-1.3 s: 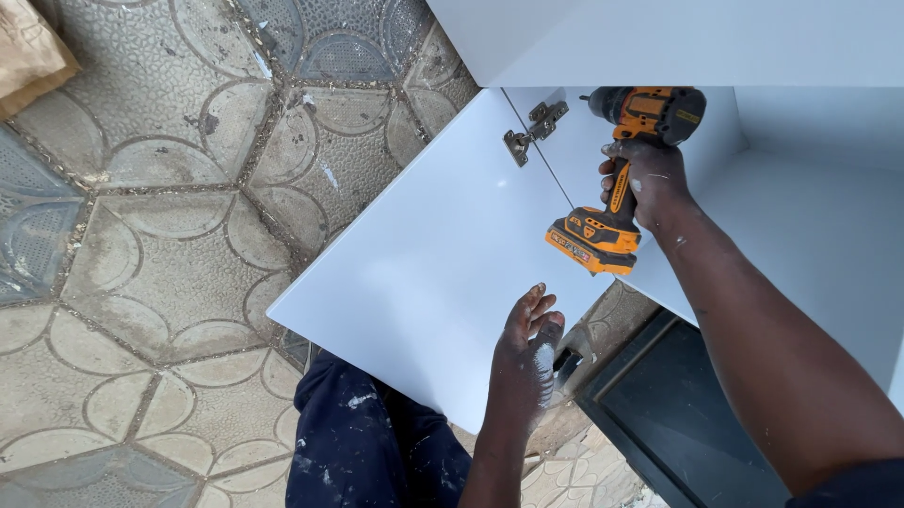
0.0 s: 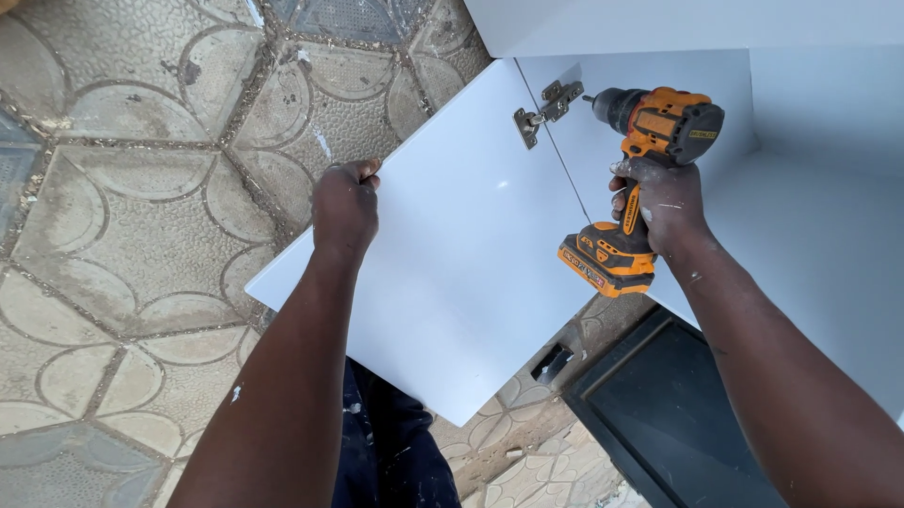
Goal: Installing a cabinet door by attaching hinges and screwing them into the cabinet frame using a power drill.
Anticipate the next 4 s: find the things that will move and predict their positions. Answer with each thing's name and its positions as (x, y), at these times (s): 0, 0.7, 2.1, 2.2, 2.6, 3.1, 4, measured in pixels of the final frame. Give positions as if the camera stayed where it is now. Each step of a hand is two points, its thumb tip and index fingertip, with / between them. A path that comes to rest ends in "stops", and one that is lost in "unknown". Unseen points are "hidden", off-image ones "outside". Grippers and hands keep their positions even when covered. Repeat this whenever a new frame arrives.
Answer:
white cabinet door: (435, 243) (436, 244) (426, 255) stops

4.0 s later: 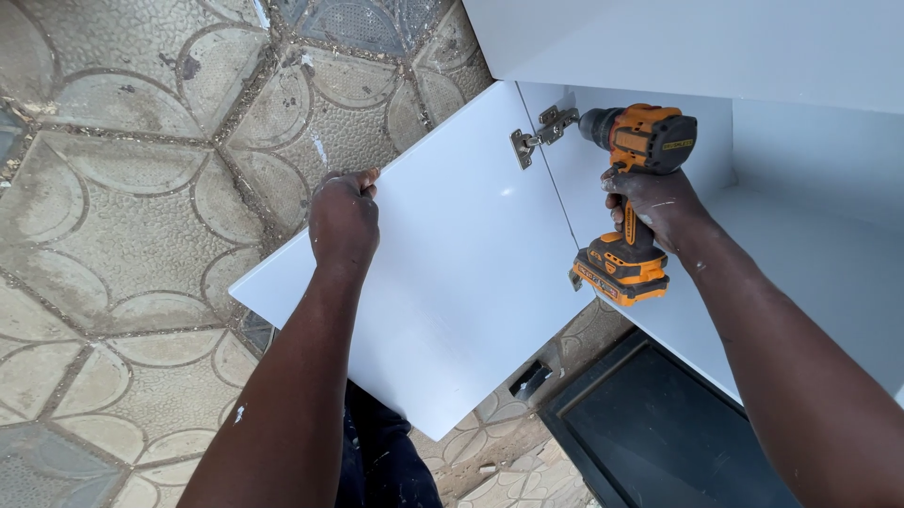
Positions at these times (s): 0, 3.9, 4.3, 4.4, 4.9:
orange and black cordless drill: (634, 190) hidden (578, 505) (584, 496) (576, 499)
white cabinet door: (427, 261) (602, 247) (605, 216) stops
left hand: (369, 192)/(374, 175) outside/(767, 70) (762, 241)/(673, 192) (680, 339)/(620, 286) (575, 498)/(588, 485)

